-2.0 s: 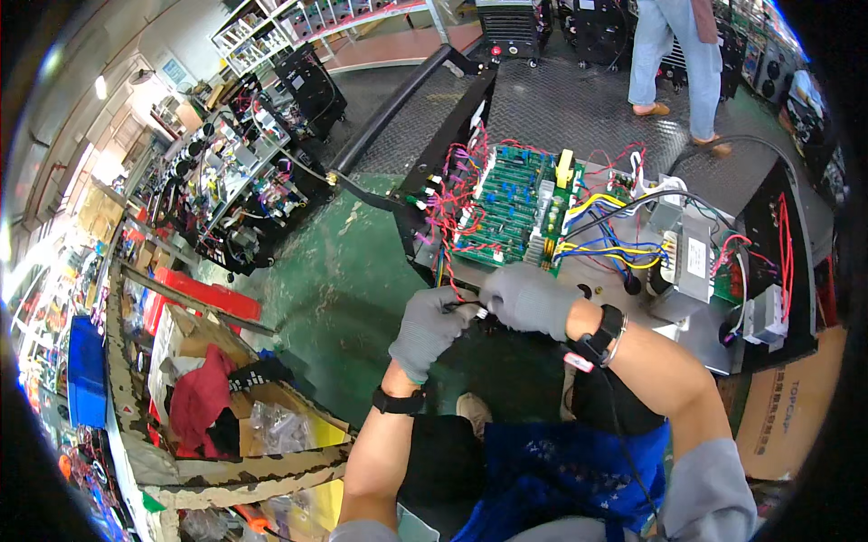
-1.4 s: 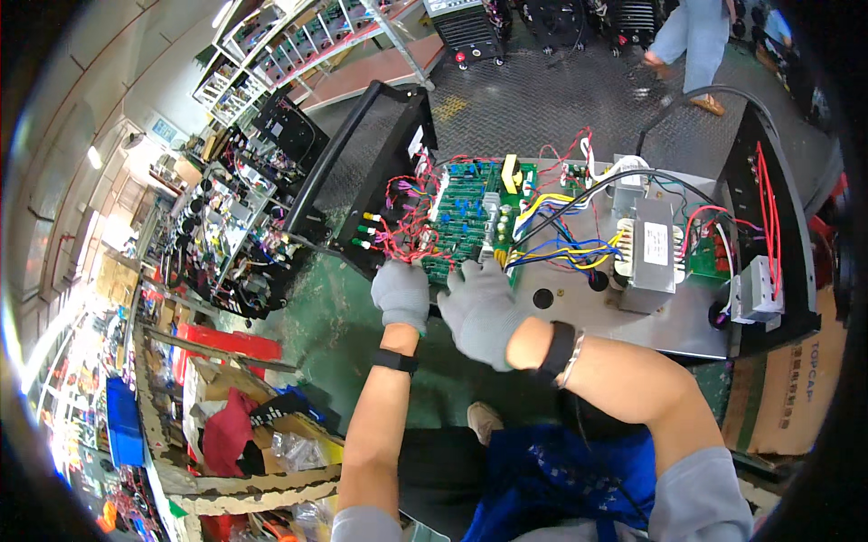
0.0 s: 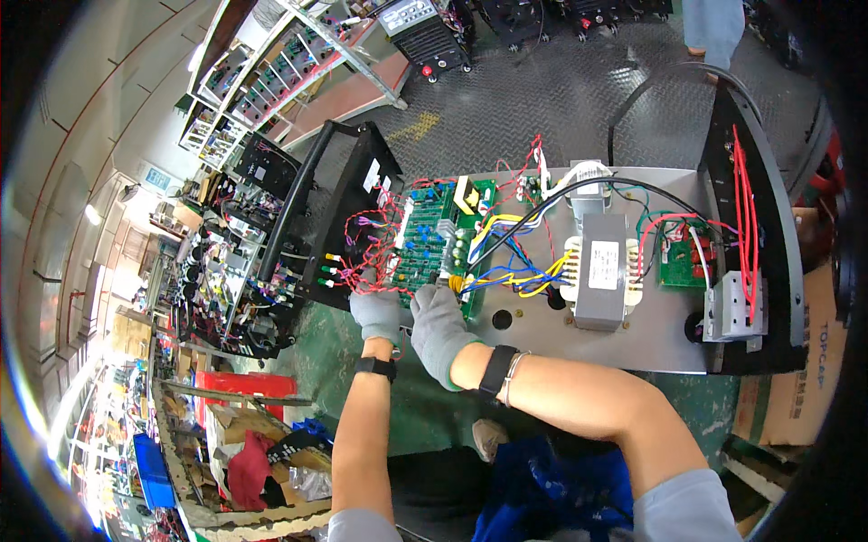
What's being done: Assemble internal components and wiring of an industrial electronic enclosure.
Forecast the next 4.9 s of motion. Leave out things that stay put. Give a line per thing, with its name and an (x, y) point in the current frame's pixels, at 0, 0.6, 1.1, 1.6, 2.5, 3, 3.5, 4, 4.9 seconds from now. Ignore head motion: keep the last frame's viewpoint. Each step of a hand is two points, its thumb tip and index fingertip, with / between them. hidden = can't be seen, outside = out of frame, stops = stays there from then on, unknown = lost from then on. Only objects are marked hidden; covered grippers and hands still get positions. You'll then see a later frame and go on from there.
multicolored wire harness with white connector: hidden hidden hidden hidden hidden hidden hidden (385, 332) (348, 333)
left hand: (388, 280)/(381, 273) (383, 278)/(379, 277) (397, 286)/(388, 295) (388, 281)/(383, 287) (382, 296)/(379, 278) (384, 311)/(377, 311) (399, 320)/(387, 305) (406, 342)/(418, 347) (362, 331)/(379, 321)
right hand: (438, 331)/(435, 315) (436, 336)/(431, 318) (448, 336)/(442, 319) (437, 335)/(436, 320) (439, 349)/(432, 338) (434, 353)/(433, 336) (444, 342)/(449, 321) (434, 361)/(445, 349) (399, 364)/(404, 364)

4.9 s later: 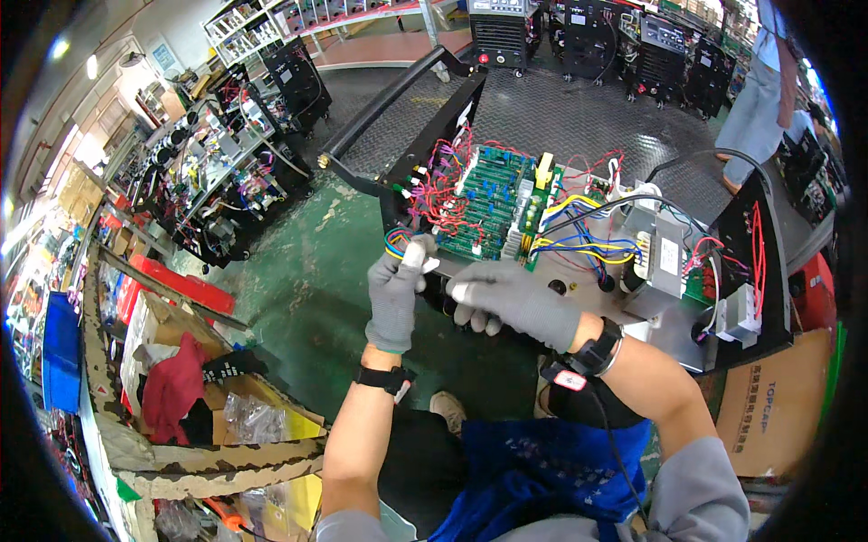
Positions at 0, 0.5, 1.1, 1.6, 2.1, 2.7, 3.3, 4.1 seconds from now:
multicolored wire harness with white connector: (397, 244) (405, 235) (404, 242) (391, 218) (387, 204) hidden hidden (398, 216)
left hand: (418, 246)/(433, 244) (379, 254)/(402, 229) (431, 241)/(424, 240) (420, 229)/(411, 234) (419, 217)/(413, 222) (420, 214)/(412, 208) (423, 234)/(417, 215) (422, 264)/(405, 226)
right hand: (459, 291)/(452, 295) (453, 377)/(456, 368) (472, 342)/(483, 332) (491, 308)/(481, 288) (504, 266)/(508, 213) (511, 247)/(505, 221) (514, 251)/(502, 221) (511, 259)/(504, 226)

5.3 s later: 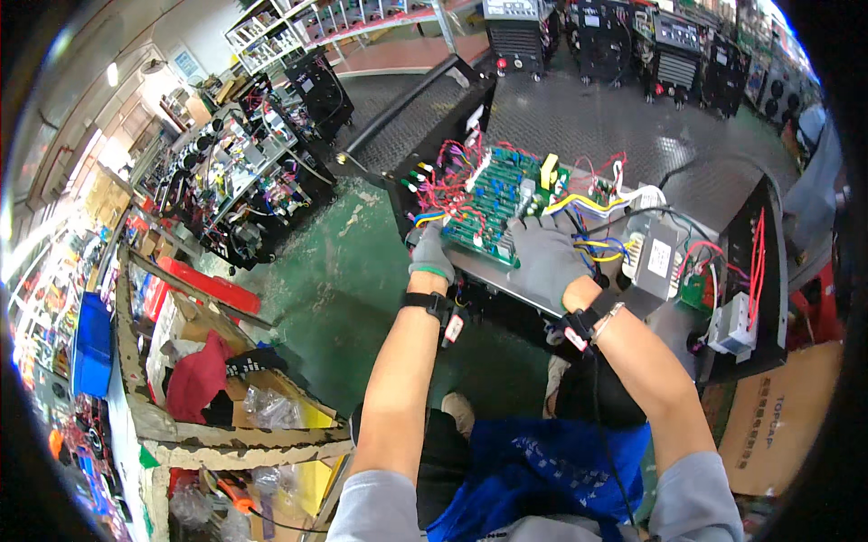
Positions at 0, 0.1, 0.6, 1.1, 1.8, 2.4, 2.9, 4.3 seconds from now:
open welder chassis with black power cord: (591, 244) (591, 244) (591, 244) (591, 244) (591, 244) (591, 244) (591, 244) (549, 238)
multicolored wire harness with white connector: (430, 218) (431, 218) (444, 231) (443, 240) (440, 219) (440, 215) (435, 206) hidden
left hand: (434, 215)/(446, 217) (440, 218)/(453, 215) (445, 229)/(452, 231) (444, 233)/(449, 229) (441, 226)/(455, 219) (440, 218)/(450, 217) (435, 216)/(457, 212) (671, 380)/(670, 329)
right hand: (514, 274)/(519, 225) (506, 251)/(509, 211) (459, 209)/(470, 190) (452, 214)/(465, 193) (463, 209)/(477, 197) (480, 199)/(476, 194) (477, 172)/(475, 151) (750, 218)/(746, 209)

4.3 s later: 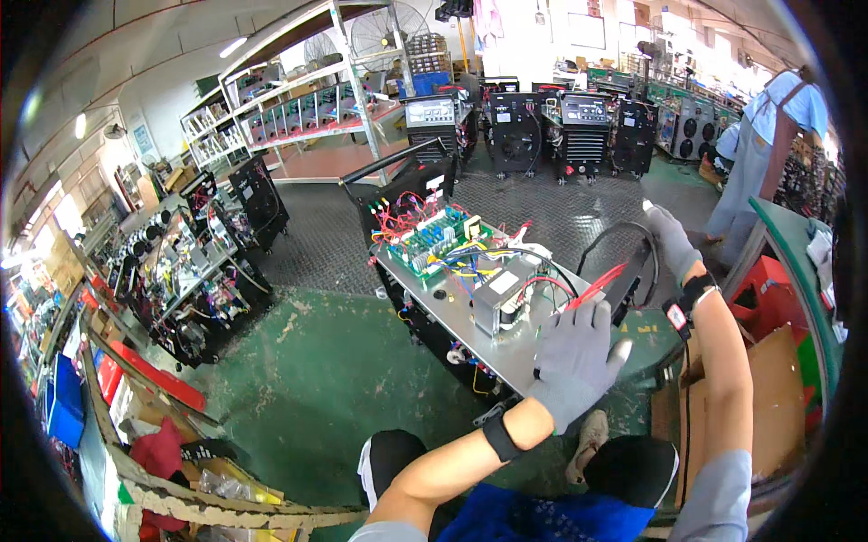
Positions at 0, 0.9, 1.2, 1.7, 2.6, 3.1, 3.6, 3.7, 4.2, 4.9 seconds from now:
open welder chassis with black power cord: (481, 285) (482, 299) (449, 292) (470, 276) (576, 246) (612, 228) (667, 213) (656, 228) stops
left hand: (623, 340)/(602, 301) (542, 386)/(533, 360) (504, 327)/(495, 317) (368, 286)/(381, 285) (479, 167)/(490, 182) (363, 321)/(365, 327) (297, 391)/(301, 393) (289, 401)/(293, 405) (320, 412)/(313, 418) (289, 332)/(282, 333)
right hand: (647, 209)/(646, 210) (645, 252)/(630, 251) (602, 220)/(591, 223) (566, 261)/(556, 252) (586, 227)/(585, 221) (653, 190)/(655, 188) (668, 225)/(670, 218) (620, 273)/(619, 265) (400, 440)/(400, 423) (408, 415)/(412, 409)

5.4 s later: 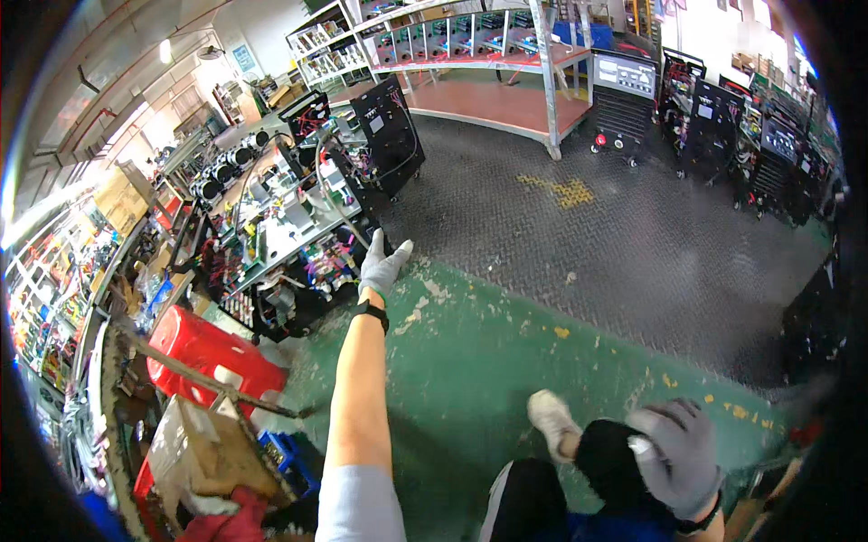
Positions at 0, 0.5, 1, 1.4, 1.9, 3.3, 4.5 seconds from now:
open welder chassis with grey power cord: (292, 251) (318, 229) (320, 235) (321, 237) (311, 240) (326, 279) hidden
left hand: (420, 244)/(390, 228) (378, 180)/(355, 179) (373, 182)/(364, 188) (403, 180)/(384, 173) (238, 300)/(208, 274) (375, 250)/(387, 230) unknown
right hand: (641, 439)/(643, 416) (597, 328)/(596, 320) (598, 340)/(597, 329) (592, 351)/(591, 344) (581, 355)/(578, 346) (623, 534)/(638, 513) outside

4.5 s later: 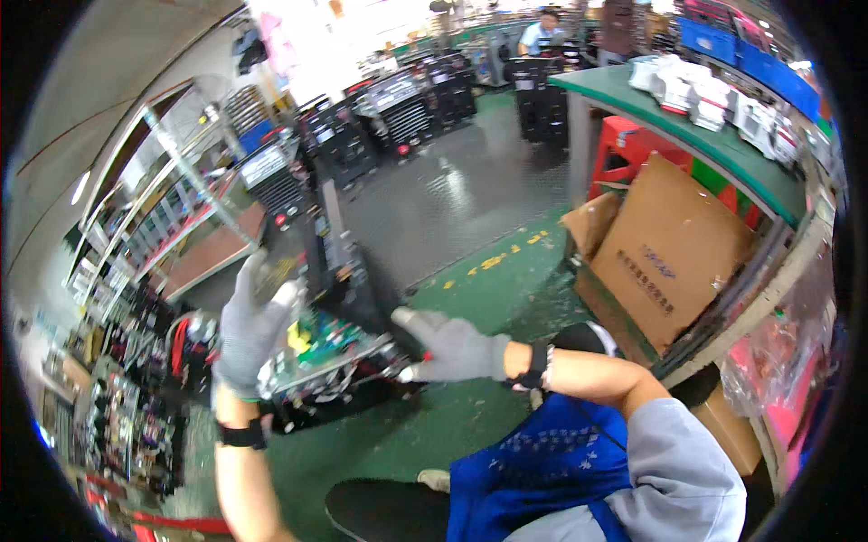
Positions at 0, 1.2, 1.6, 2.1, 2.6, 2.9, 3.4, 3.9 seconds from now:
open welder chassis with grey power cord: (305, 346) (403, 271) (414, 272) (407, 266) (417, 254) (424, 254) (406, 277) (419, 263)
left hand: (291, 289)/(261, 260) (296, 307)/(278, 285) (288, 305)/(280, 283) (295, 323)/(278, 300) (281, 311)/(272, 292) (268, 304)/(264, 294) (263, 310)/(255, 297) (503, 273)/(496, 250)
right hand: (407, 374)/(402, 313) (546, 146)/(532, 150) (565, 166)/(555, 159) (574, 150)/(564, 163) (543, 153)/(542, 157) (543, 166)/(544, 176) (539, 256)/(557, 244) (532, 261)/(533, 260)

